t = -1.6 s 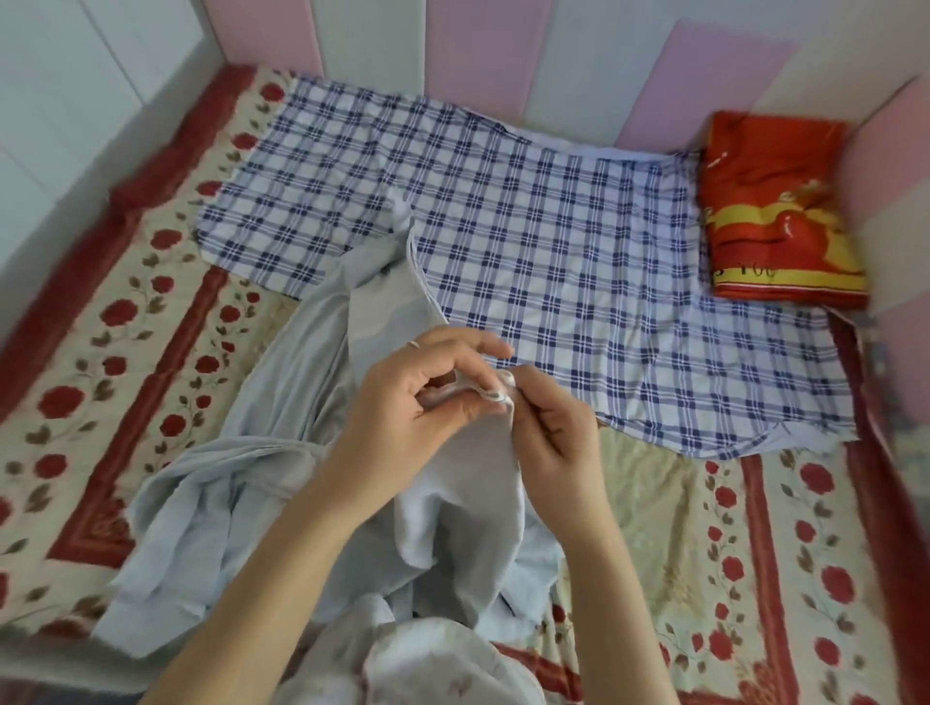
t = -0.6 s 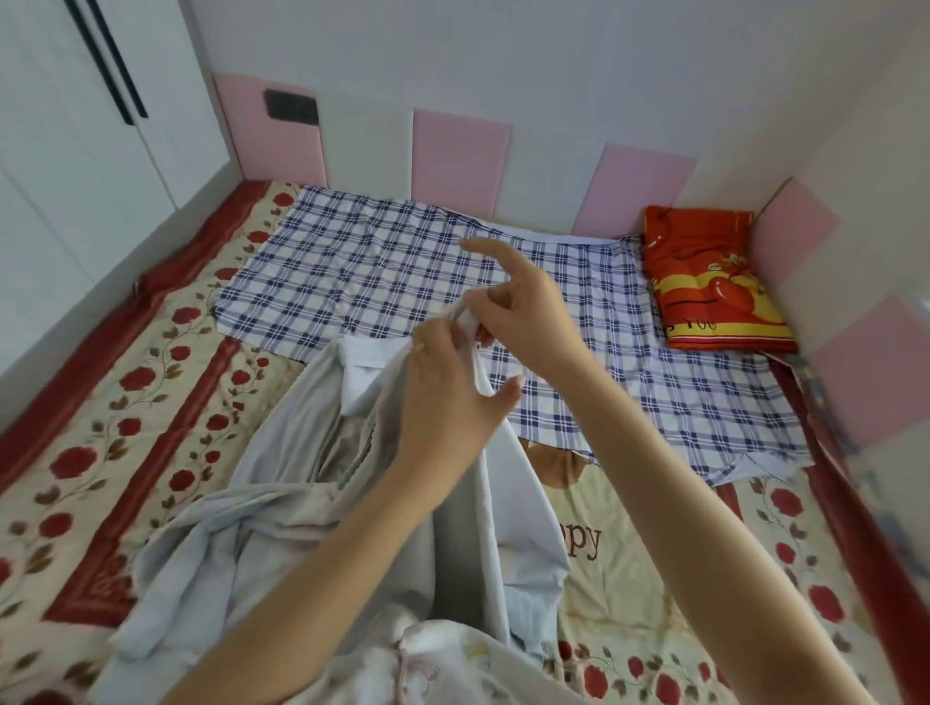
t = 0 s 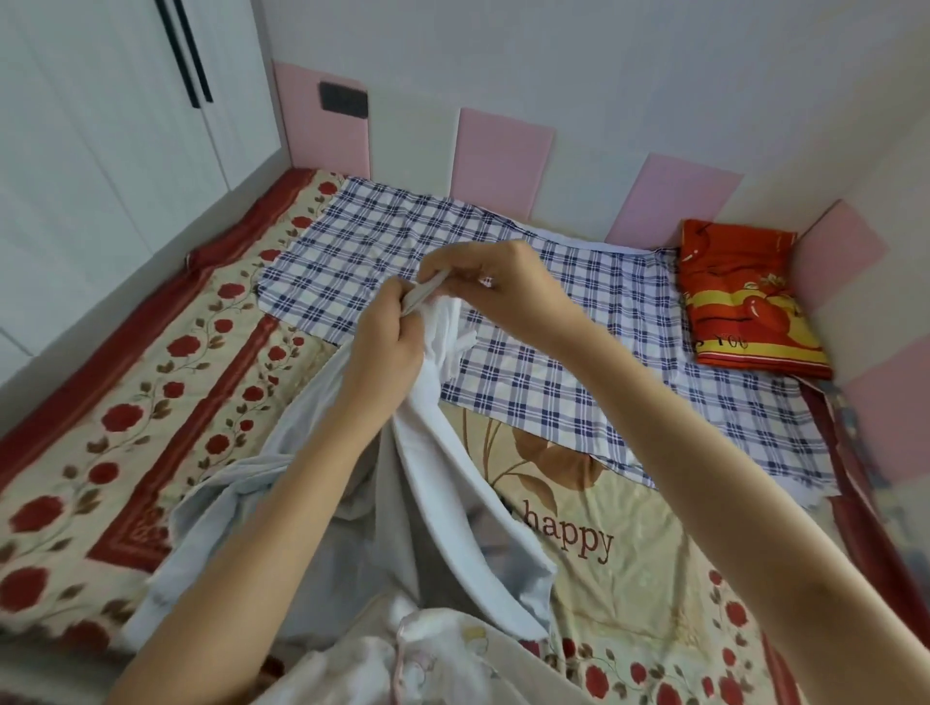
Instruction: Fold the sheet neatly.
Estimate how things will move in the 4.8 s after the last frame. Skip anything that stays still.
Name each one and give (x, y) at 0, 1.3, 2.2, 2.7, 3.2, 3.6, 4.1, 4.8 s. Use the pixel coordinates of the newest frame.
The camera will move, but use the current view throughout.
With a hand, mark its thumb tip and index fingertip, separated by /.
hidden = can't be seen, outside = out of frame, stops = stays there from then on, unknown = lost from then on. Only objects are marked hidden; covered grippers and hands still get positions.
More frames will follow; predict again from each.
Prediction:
pale blue sheet with pastel stripes: (392, 480) (282, 498) outside outside (609, 698) outside (532, 645) (856, 6)
left hand: (408, 307)/(418, 315) (293, 531)/(304, 551) outside/(370, 703) (322, 469)/(352, 487) (393, 339)/(370, 345) outside (396, 405)/(411, 402) outside
right hand: (441, 274)/(422, 269) (518, 326)/(505, 331) outside outside outside outside (696, 574)/(663, 579) outside

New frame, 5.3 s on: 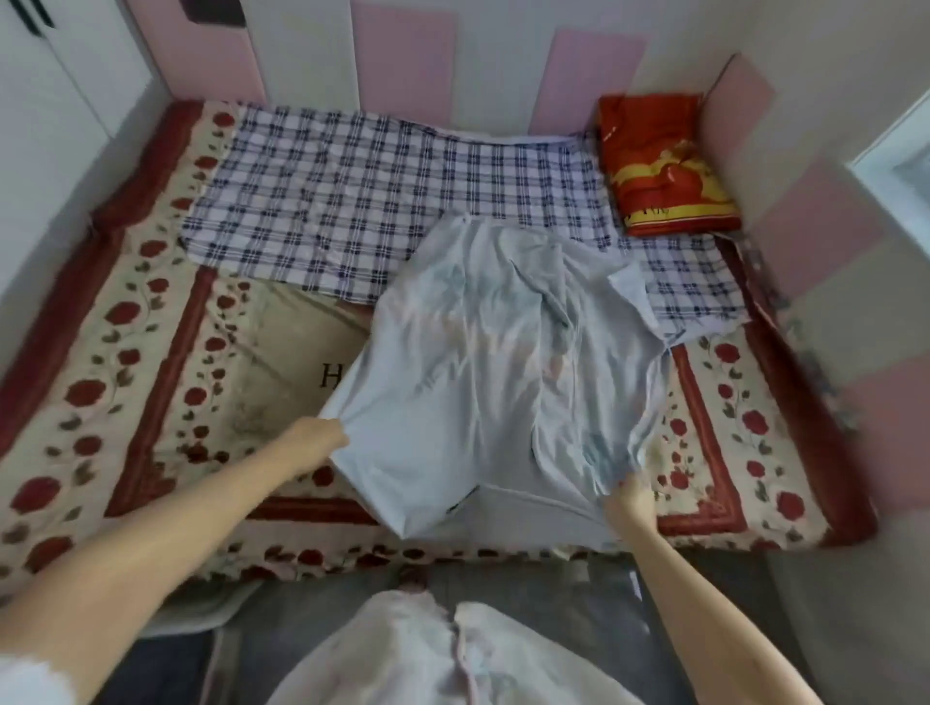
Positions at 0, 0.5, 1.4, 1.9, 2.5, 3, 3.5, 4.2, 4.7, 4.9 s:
pale blue sheet with pastel stripes: (494, 371) (496, 397) (506, 444) (553, 239) (514, 102) (387, 318) (402, 320) (438, 333) (464, 347) (472, 341)
left hand: (343, 445)/(335, 453) (341, 508)/(343, 518) (340, 560)/(334, 555) unknown
right hand: (597, 495)/(617, 494) (615, 596)/(623, 591) (608, 698)/outside (691, 163)/(715, 122) (677, 181)/(682, 170) (509, 435)/(504, 436) (561, 451)/(572, 440) (571, 377)/(566, 373) (549, 326)/(550, 330) (582, 313)/(584, 317)

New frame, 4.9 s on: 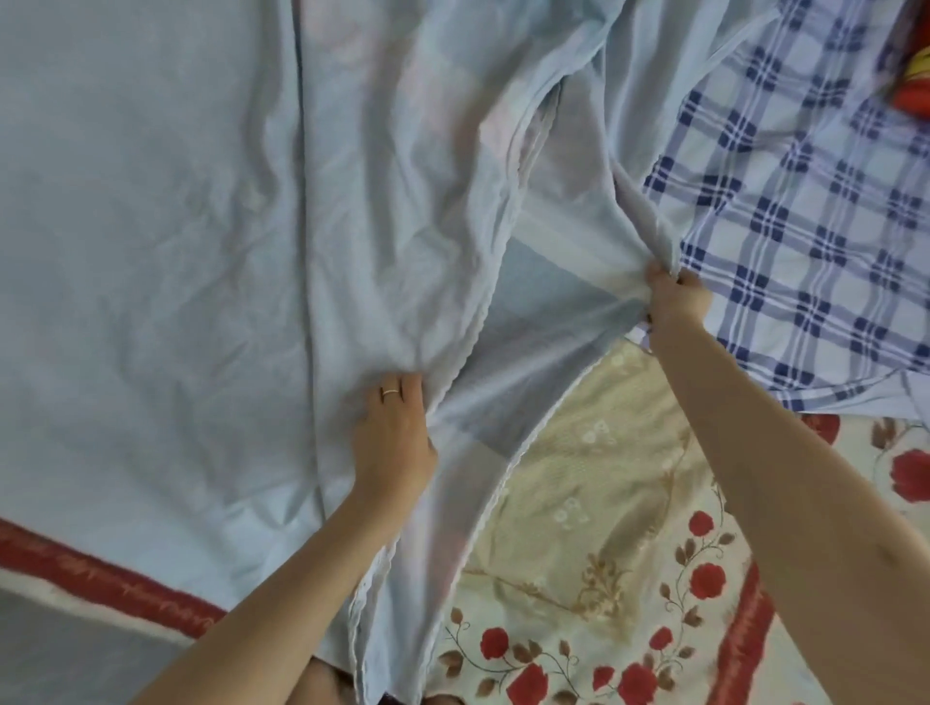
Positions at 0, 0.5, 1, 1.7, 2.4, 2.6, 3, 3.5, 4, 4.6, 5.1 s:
pale blue sheet with pastel stripes: (298, 225) (300, 267) (296, 301) (301, 218) (304, 57) (297, 91) (286, 101) (368, 48) (419, 10) outside (424, 26)
left hand: (405, 449)/(407, 401) (444, 405)/(445, 392) (462, 548)/(457, 497) (425, 385)/(380, 292) (420, 167)/(269, 123) (420, 169)/(270, 128) (425, 163)/(263, 108) (539, 72)/(387, 78) (568, 99)/(421, 81) (586, 46)/(431, 96) (564, 104)/(422, 85)
right hand: (654, 264)/(651, 277) (587, 300)/(576, 279) (506, 286)/(506, 287) (547, 189)/(549, 188) (579, 38)/(564, 63) outside/(548, 12) (526, 9)/(590, 17) outside outside outside (713, 7)/(741, 33)

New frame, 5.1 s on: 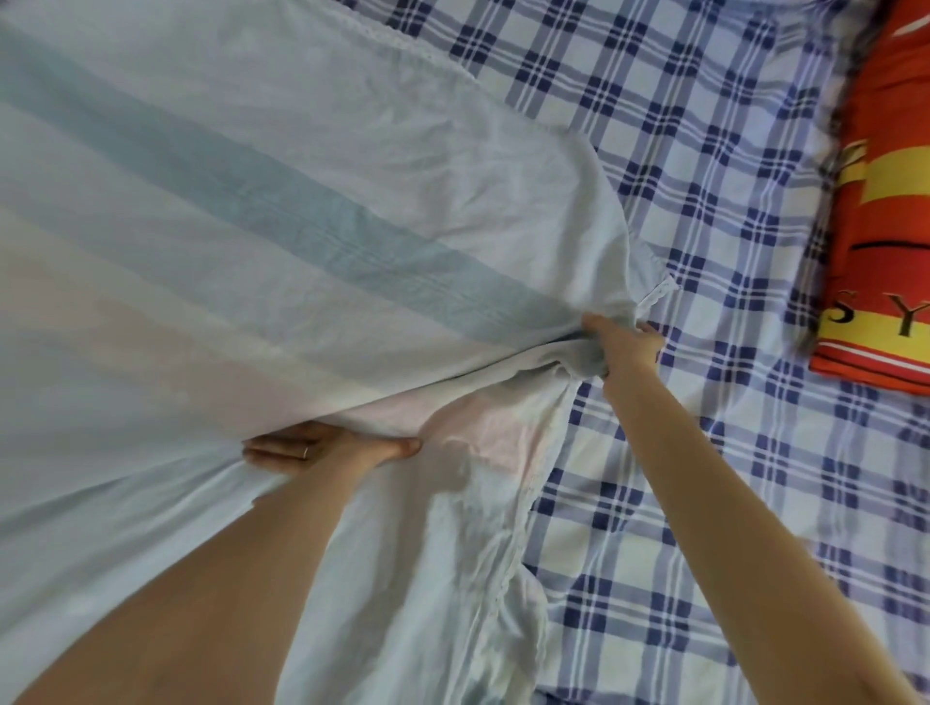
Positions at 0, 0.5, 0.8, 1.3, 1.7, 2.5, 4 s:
pale blue sheet with pastel stripes: (262, 371) (240, 423) (218, 546) (227, 583) (194, 630) (135, 696) (267, 471)
left hand: (429, 435)/(263, 434) (422, 442)/(271, 423) outside/(414, 625) outside outside outside (417, 510)/(251, 552)
right hand: (587, 313)/(627, 318) (477, 452)/(521, 402) (529, 510)/(521, 500) (649, 403)/(667, 395) (482, 703)/(477, 655) outside (656, 378)/(692, 363)

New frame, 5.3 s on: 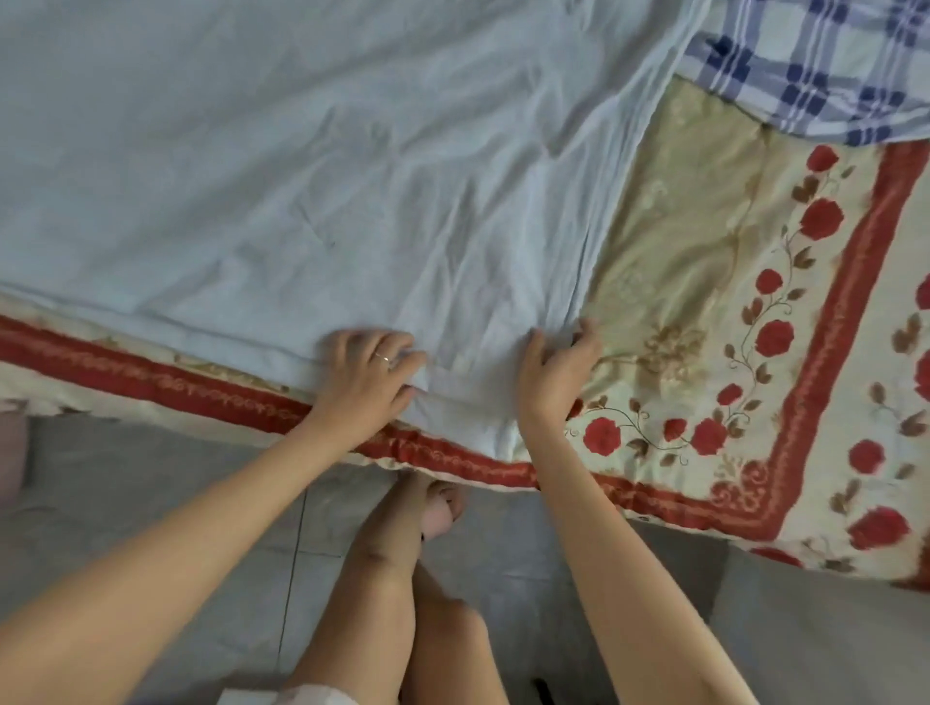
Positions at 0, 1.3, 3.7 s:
pale blue sheet with pastel stripes: (334, 145) (218, 74) outside
left hand: (402, 388)/(413, 357) (294, 398)/(328, 389) (46, 429)/(74, 405)
right hand: (542, 328)/(580, 317) (526, 461)/(513, 428) outside

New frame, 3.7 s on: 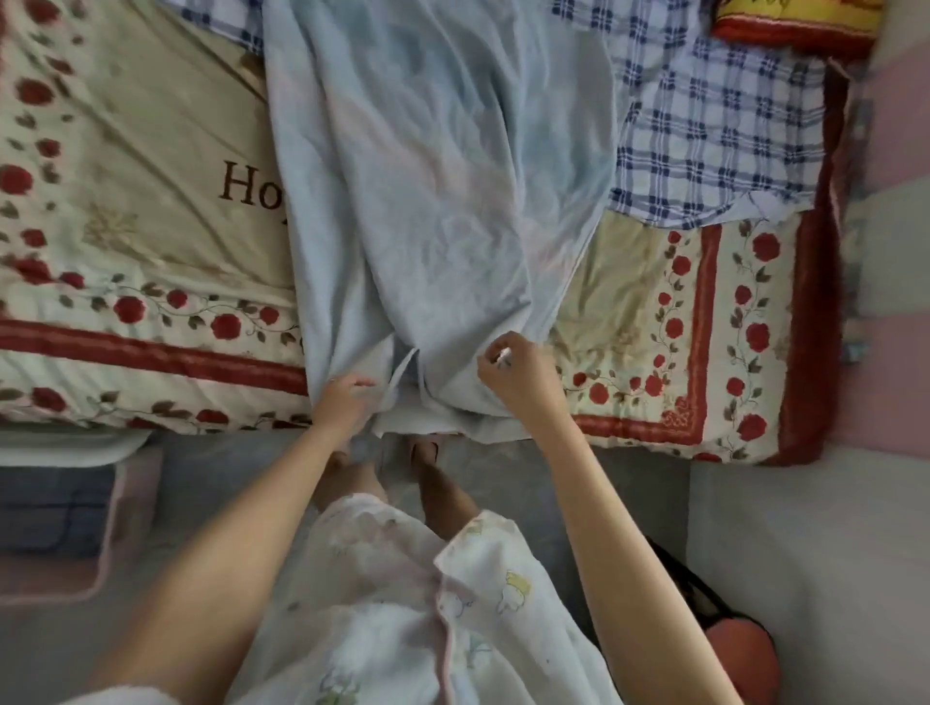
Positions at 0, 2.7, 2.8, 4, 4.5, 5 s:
pale blue sheet with pastel stripes: (436, 211) hidden hidden (325, 386) (315, 451) (318, 462)

